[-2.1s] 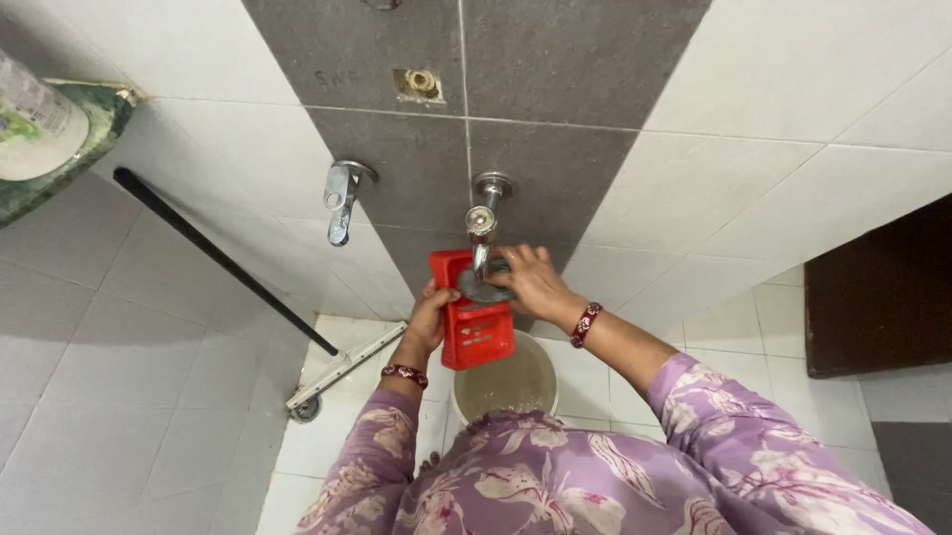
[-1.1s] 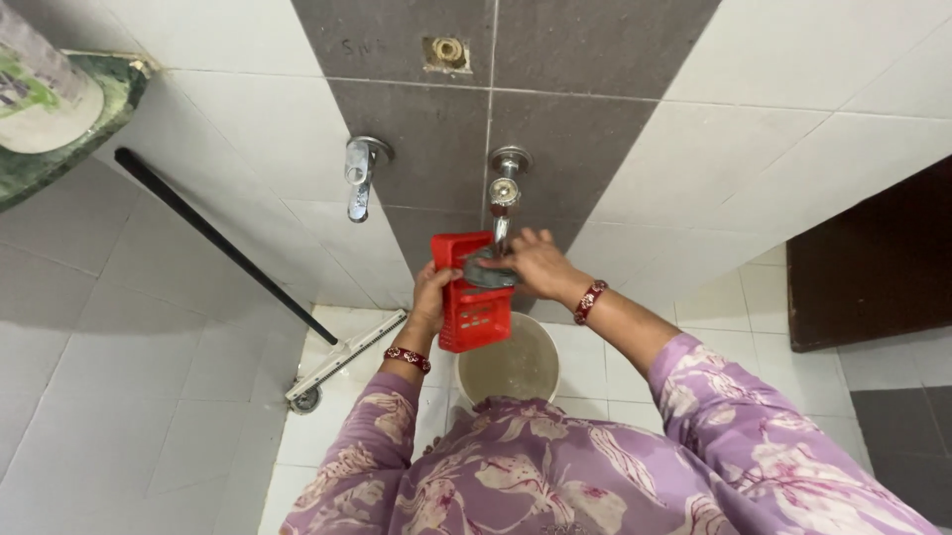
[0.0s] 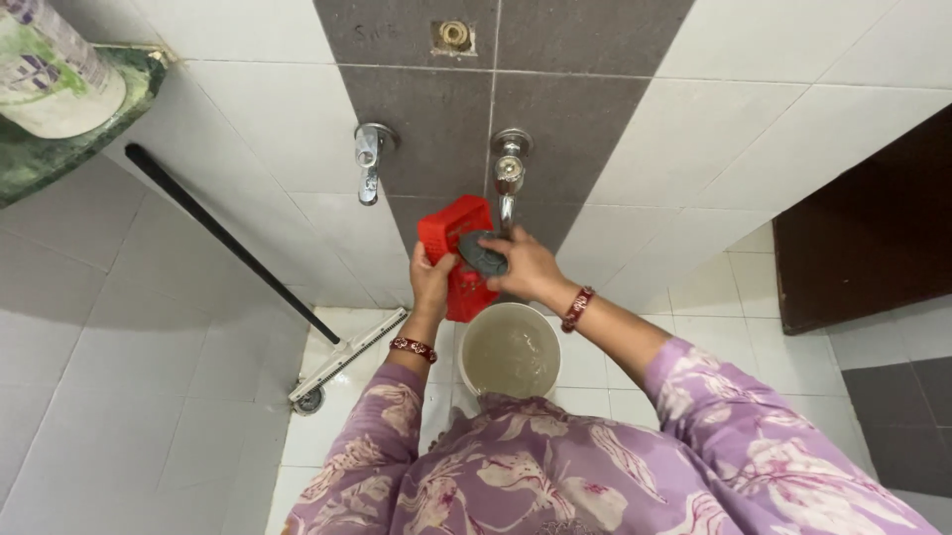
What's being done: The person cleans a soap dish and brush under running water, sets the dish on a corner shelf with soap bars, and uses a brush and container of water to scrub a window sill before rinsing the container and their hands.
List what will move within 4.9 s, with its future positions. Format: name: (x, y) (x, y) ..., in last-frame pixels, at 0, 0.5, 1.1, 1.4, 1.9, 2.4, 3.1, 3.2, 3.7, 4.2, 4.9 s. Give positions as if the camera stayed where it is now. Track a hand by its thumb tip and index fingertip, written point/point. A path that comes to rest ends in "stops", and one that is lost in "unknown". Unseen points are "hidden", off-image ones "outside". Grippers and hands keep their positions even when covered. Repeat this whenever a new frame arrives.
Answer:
red plastic soap dish: (457, 257) (453, 250) (513, 258) (512, 255) (487, 269) (509, 257) (503, 264) (506, 271) (473, 251) (465, 252) (477, 271)
grey scrub brush with blue bristles: (483, 254) (484, 282) (583, 261) (573, 264) (553, 243) (566, 225) (574, 238) (565, 232) (500, 272) (521, 268) (506, 259)
left hand: (454, 255)/(443, 234) (426, 244)/(420, 231) (508, 236)/(502, 229) (507, 237)/(503, 229) (441, 245)/(459, 245) (470, 255)/(477, 262) (483, 275)/(458, 258) (481, 276)/(455, 252) (474, 271)/(452, 231) (456, 274)/(437, 239) (469, 295)/(460, 261)
right hand: (492, 286)/(481, 242) (489, 311)/(483, 269) (588, 261)/(591, 246) (579, 263)/(575, 246) (563, 247)/(542, 237) (564, 231)/(552, 222) (563, 269)/(583, 223) (557, 269)/(574, 205) (516, 296)/(493, 246) (518, 292)/(534, 235) (507, 279)/(527, 230)

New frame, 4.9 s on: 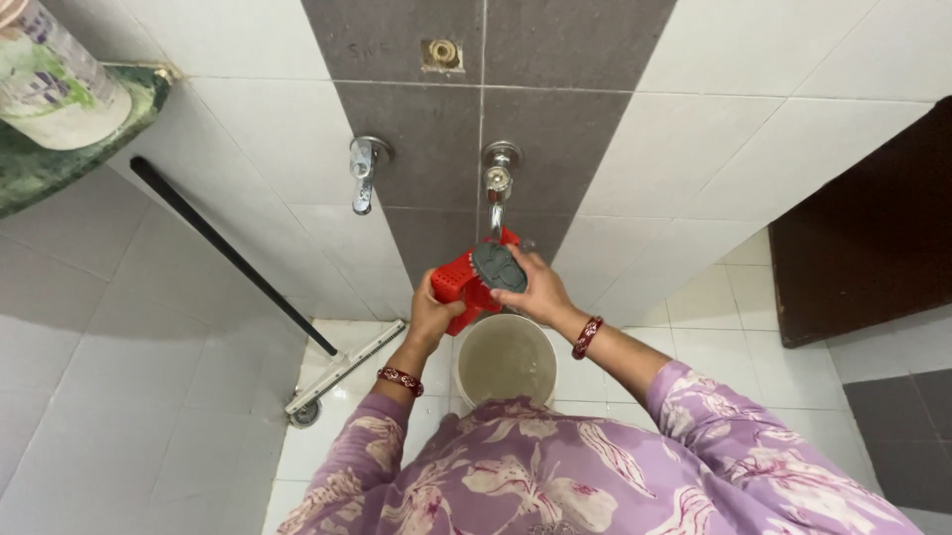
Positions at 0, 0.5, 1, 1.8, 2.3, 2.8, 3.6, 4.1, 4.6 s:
red plastic soap dish: (470, 281) (450, 272) (491, 313) (485, 276) (469, 266) (477, 277) (506, 272) (495, 285) (506, 262)
grey scrub brush with blue bristles: (498, 269) (506, 291) (506, 255) (554, 253) (520, 263) (510, 270) (492, 269) (589, 258) (532, 157)
left hand: (463, 304)/(453, 272) (427, 286)/(413, 270) (472, 307)/(462, 283) (442, 329)/(464, 315) (442, 296)/(414, 270) (423, 267)/(424, 250) (458, 259)/(460, 248) (493, 276)/(480, 256) (509, 273)/(495, 249)
right hand: (499, 288)/(518, 240) (501, 314)/(515, 258) (499, 281)/(521, 237) (573, 243)/(547, 244) (520, 283)/(518, 238) (518, 300)/(497, 268) (505, 297)/(496, 269) (604, 255)/(591, 244) (551, 160)/(524, 162)

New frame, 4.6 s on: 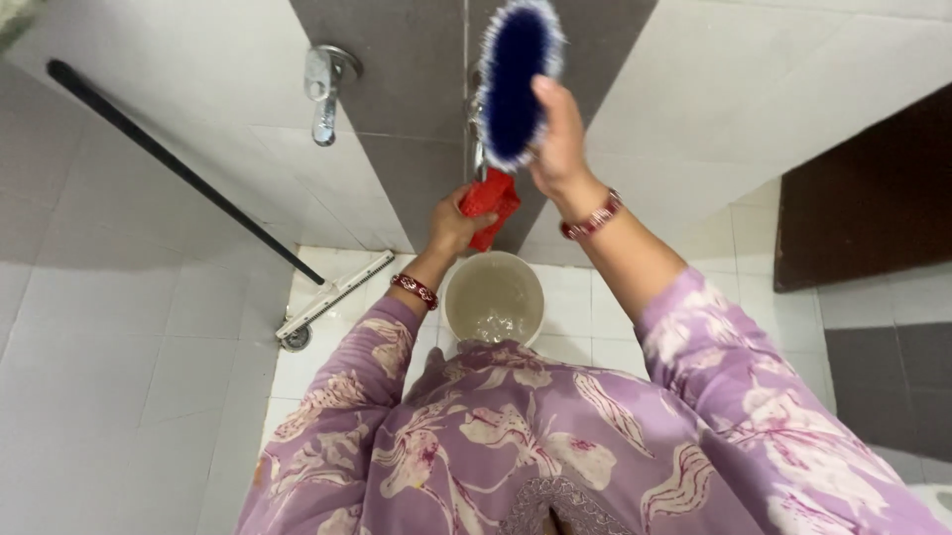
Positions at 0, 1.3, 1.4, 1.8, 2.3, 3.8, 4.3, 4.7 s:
red plastic soap dish: (491, 205) (470, 200) (469, 198) (457, 205) (460, 193) (438, 222) (460, 227) (516, 246)
grey scrub brush with blue bristles: (519, 82) (508, 230) (502, 235) (501, 237) (501, 227) hidden (488, 248) (562, 276)
left hand: (494, 217)/(480, 190) (484, 215)/(469, 202) (486, 213)/(469, 206) (488, 195)/(471, 199) (485, 189)/(466, 204) (509, 182)/(504, 186) (436, 140)/(444, 137) (460, 68)/(477, 89)
right hand: (541, 85)/(511, 88) (513, 219)/(533, 196) (499, 218)/(506, 188) (498, 198)/(488, 199) (497, 187)/(490, 189) (457, 210)/(448, 205) (488, 214)/(481, 214) (571, 245)/(560, 240)

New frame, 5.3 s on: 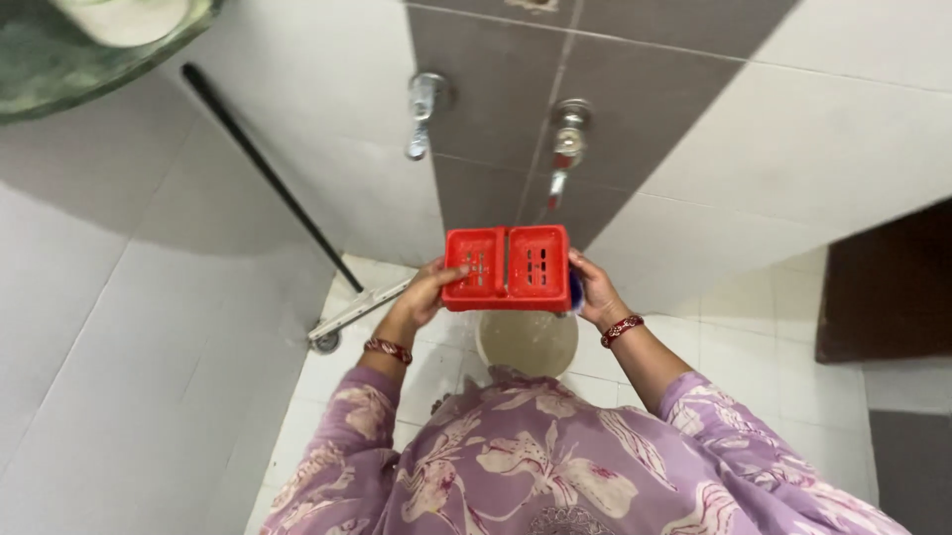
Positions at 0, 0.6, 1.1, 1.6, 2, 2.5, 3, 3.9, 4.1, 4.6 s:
red plastic soap dish: (507, 267) (386, 256) (368, 244) (382, 251) (341, 224) (346, 219) (335, 221) (336, 223) (338, 228) (351, 249)
grey scrub brush with blue bristles: (574, 290) (482, 239) (443, 248) (439, 208) (445, 218) (367, 257) (369, 264) (391, 287) (391, 296) (402, 209)
left hand: (461, 268)/(463, 255) (360, 294)/(338, 269) (356, 283)/(330, 265) (359, 280)/(337, 255) (311, 258)/(305, 251) (328, 251)/(312, 239) (323, 251)/(309, 239) (326, 268)/(299, 251) (331, 275)/(306, 261) (369, 304)/(342, 281)
right hand: (573, 255)/(560, 249) (509, 238)/(489, 212) (457, 285)/(431, 244) (471, 255)/(434, 219) (456, 257)/(441, 206) (391, 294)/(368, 254) (383, 290)/(371, 249) (410, 319)/(387, 277) (409, 326)/(386, 289) (416, 247)/(403, 191)

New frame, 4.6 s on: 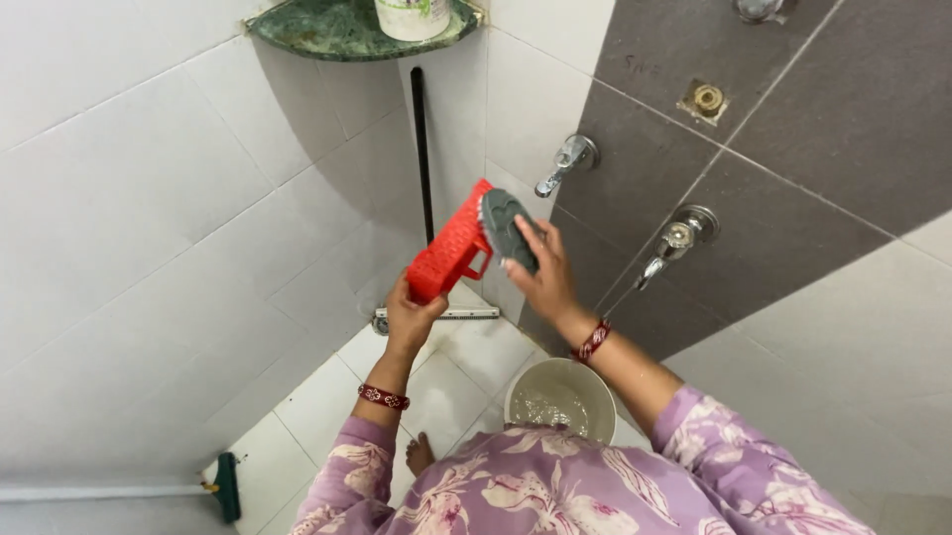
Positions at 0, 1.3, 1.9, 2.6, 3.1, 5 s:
red plastic soap dish: (452, 245) (485, 286) (554, 317) (547, 311) (551, 313) (243, 263)
grey scrub brush with blue bristles: (509, 230) (679, 181) (662, 179) (680, 228) (673, 247) outside
left hand: (443, 295)/(432, 267) (441, 271)/(454, 268) (521, 296)/(526, 294) (511, 295)/(514, 292) (512, 297)/(517, 294) (176, 275)/(184, 269)
right hand: (504, 265)/(516, 216) (675, 214)/(711, 169) (628, 211)/(667, 174) (679, 268)/(685, 223) (724, 225)/(684, 236) outside

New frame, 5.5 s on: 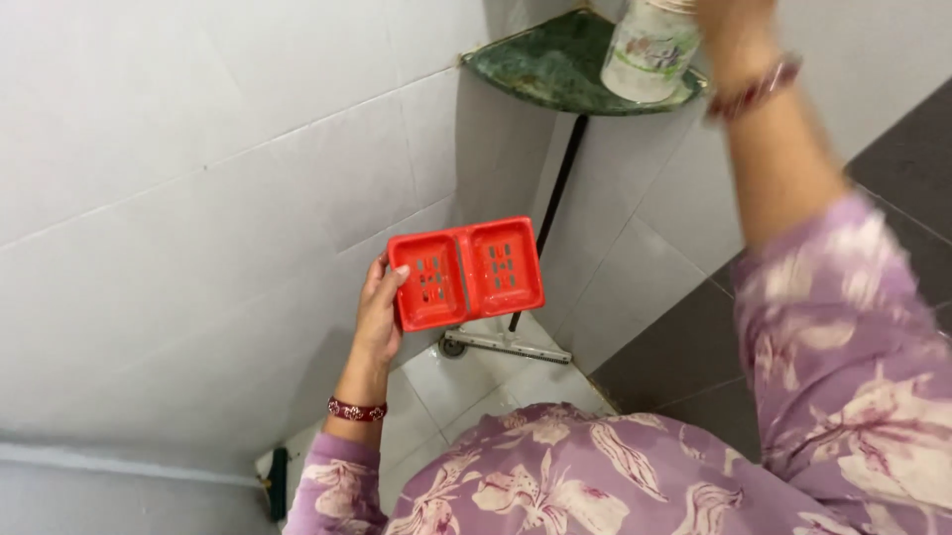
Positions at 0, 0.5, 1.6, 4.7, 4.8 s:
red plastic soap dish: (466, 273) (434, 266) (511, 82) (90, 259) (128, 276)
yellow soap bar: hidden hidden hidden outside (84, 79)
left hand: (401, 270)/(398, 249) (371, 296)/(338, 260) (330, 335)/(322, 322) outside (33, 328)/(43, 296)
right hand: (582, 111)/(605, 34) (506, 260)/(476, 214) (554, 90)/(549, 51) outside (85, 53)/(69, 29)

